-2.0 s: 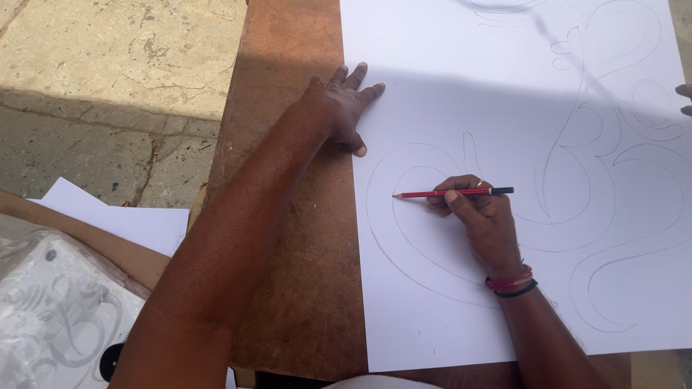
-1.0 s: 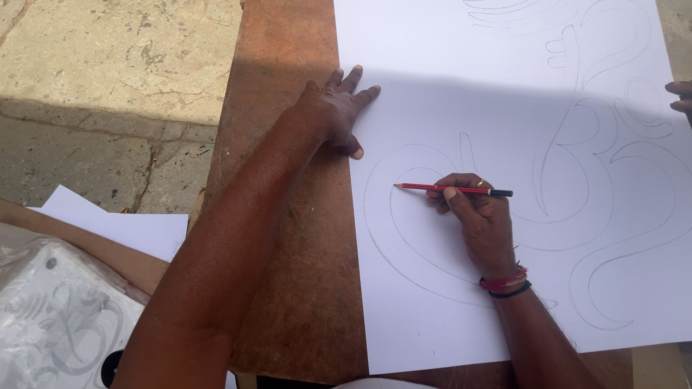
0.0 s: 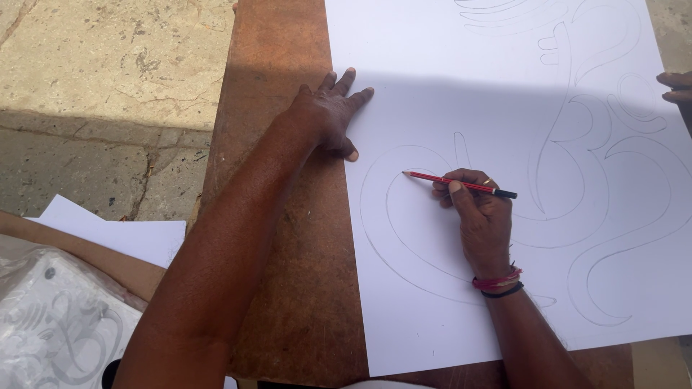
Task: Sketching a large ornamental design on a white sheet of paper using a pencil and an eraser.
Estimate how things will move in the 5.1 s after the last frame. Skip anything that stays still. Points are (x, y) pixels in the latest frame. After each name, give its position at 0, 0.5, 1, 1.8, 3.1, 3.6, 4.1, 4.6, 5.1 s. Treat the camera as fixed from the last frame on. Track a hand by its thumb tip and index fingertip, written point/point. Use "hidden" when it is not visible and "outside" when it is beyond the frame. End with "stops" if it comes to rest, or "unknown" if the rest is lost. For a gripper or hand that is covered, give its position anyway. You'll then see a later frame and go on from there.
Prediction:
red pencil with black end: (460, 184) (480, 184) (450, 185) (424, 183) (421, 199) (420, 202) (419, 194) (419, 199) (418, 205)
right hand: (455, 181)/(445, 179) (477, 182)/(467, 178) (449, 183)/(441, 178) (423, 180)/(413, 179) (419, 195)/(410, 199) (417, 203)/(409, 209) (417, 192)/(407, 197) (418, 195)/(409, 201) (416, 203)/(408, 207)

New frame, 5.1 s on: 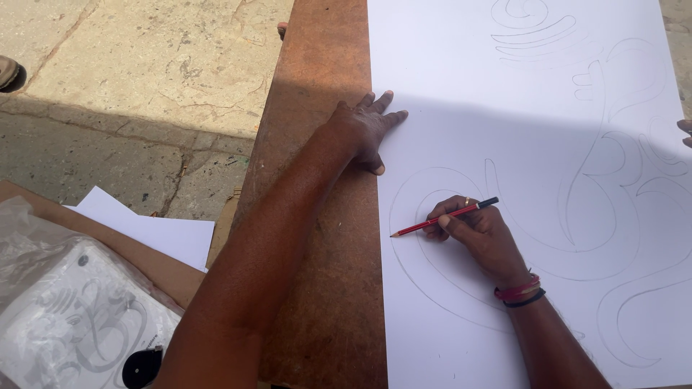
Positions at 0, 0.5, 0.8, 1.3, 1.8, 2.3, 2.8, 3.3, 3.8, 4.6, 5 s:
red pencil with black end: (444, 218) (451, 198) (450, 201) (453, 198) (459, 193) (467, 189) (471, 191) (476, 191) (476, 192) (452, 203) (449, 211)
right hand: (443, 216)/(434, 220) (450, 197)/(438, 196) (449, 199)/(437, 197) (451, 195)/(440, 194) (457, 190)/(446, 189) (463, 185)/(454, 183) (470, 187)/(461, 183) (475, 186)/(467, 182) (474, 188)/(467, 184) (452, 202)/(442, 198) (448, 210)/(437, 212)

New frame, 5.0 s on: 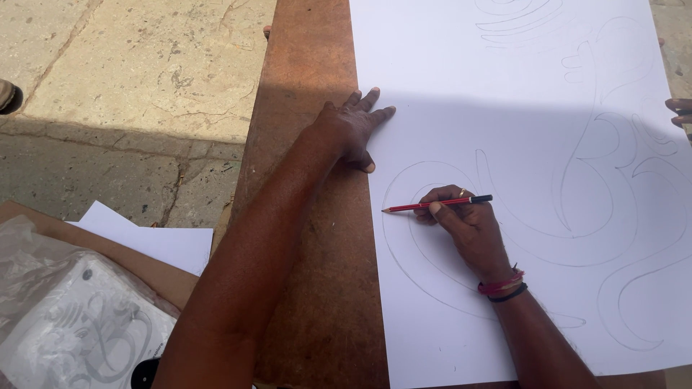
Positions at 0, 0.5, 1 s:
red pencil with black end: (437, 204) (572, 245) outside
right hand: (435, 203)/(425, 205) (555, 247)/(547, 231) (648, 309)/outside

